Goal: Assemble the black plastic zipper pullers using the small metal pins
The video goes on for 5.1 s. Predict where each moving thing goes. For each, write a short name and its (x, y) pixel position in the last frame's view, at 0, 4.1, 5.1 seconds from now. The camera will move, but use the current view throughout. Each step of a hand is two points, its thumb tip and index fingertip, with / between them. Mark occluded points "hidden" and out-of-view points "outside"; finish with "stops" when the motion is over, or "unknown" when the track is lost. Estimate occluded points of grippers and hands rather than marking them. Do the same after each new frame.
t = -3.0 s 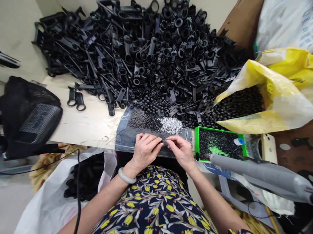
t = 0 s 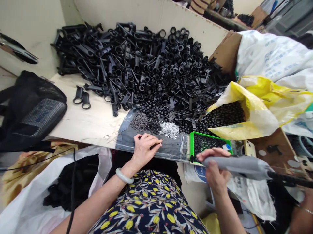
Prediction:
gray electric screwdriver: hidden (213, 166) (249, 173)
black plastic ring arm: (115, 109) (103, 111) (118, 114)
left hand: (160, 144)/(162, 143) (108, 112)/(104, 105) (120, 122)/(124, 121)

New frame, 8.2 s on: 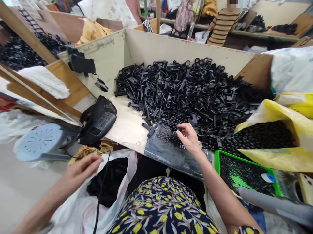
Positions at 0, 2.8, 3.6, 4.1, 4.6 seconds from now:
black ring-ended puller: hidden hidden (164, 137) (173, 144) (172, 145)
flat black plastic lever: (179, 129) hidden (173, 135) (179, 143) (176, 144)
right hand: (177, 132)/(177, 128) (169, 154)/(165, 150) (174, 141)/(174, 135) (178, 148)/(178, 140) (176, 147)/(175, 140)

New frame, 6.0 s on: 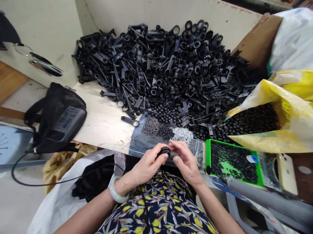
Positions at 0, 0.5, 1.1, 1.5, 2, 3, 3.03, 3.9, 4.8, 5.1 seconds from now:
black ring-ended puller: (165, 151) (162, 142) (158, 145) (151, 149) (139, 141) (146, 140) (144, 140) (146, 142) (147, 143) (148, 144)
left hand: (168, 155)/(171, 152) (161, 147)/(165, 137) (164, 150)/(161, 140) (157, 152)/(155, 148) (141, 142)/(141, 144) (152, 140)/(153, 141) (153, 139)/(153, 141) (159, 142)/(156, 143) (160, 143)/(157, 145) (160, 144)/(158, 146)
right hand: (172, 157)/(170, 143) (165, 144)/(163, 133) (165, 144)/(161, 135) (164, 153)/(160, 142) (160, 140)/(159, 141) (160, 136)/(159, 138) (161, 136)/(159, 138) (162, 142)/(160, 142) (161, 144)/(160, 145) (161, 145)/(161, 146)

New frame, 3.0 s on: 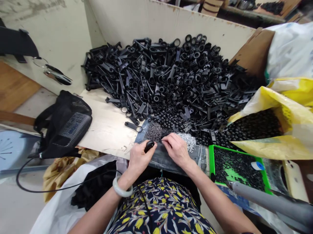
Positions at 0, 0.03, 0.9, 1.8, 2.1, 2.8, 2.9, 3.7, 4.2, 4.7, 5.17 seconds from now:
black ring-ended puller: (149, 146) (148, 146) (150, 148) (151, 149) (152, 149) (153, 150) (153, 150) (154, 152) (155, 152) (158, 153) (159, 157)
left hand: (156, 145)/(156, 147) (156, 145)/(156, 147) (163, 147)/(160, 149) (163, 149)/(160, 151) (164, 150)/(162, 152) (165, 151)/(163, 153) (165, 150)/(163, 153) (165, 147)/(159, 153) (168, 147)/(162, 155) (169, 148)/(166, 154) (163, 158)/(165, 148)
right hand: (164, 142)/(162, 143) (164, 142)/(162, 144) (166, 148)/(163, 148) (165, 150)/(164, 150) (165, 151)/(164, 152) (166, 152)/(165, 152) (166, 152)/(165, 152) (168, 152)/(164, 147) (169, 152)/(166, 149) (170, 151)/(169, 150) (169, 156)/(167, 154)

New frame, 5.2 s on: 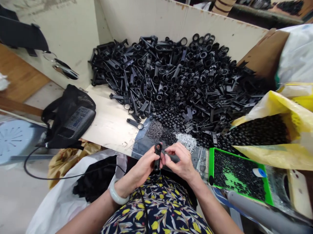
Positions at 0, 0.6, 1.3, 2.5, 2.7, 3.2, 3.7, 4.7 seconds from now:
black ring-ended puller: (157, 155) (157, 157) (157, 155) (157, 154) (156, 153) (157, 153) (155, 154) (159, 149)
flat black plastic lever: (174, 159) (167, 160) hidden hidden hidden hidden hidden hidden
left hand: (162, 156)/(164, 147) (160, 163)/(164, 155) (159, 161)/(161, 147) (159, 161)/(160, 146) (160, 161)/(160, 146) (158, 161)/(159, 147) (158, 155)/(159, 147) (163, 146)/(162, 140)
right hand: (167, 155)/(165, 153) (163, 158)/(159, 157) (162, 156)/(160, 157) (160, 156)/(162, 162) (160, 156)/(159, 158) (158, 166)/(156, 166) (193, 130)/(189, 126) (165, 155)/(162, 150)

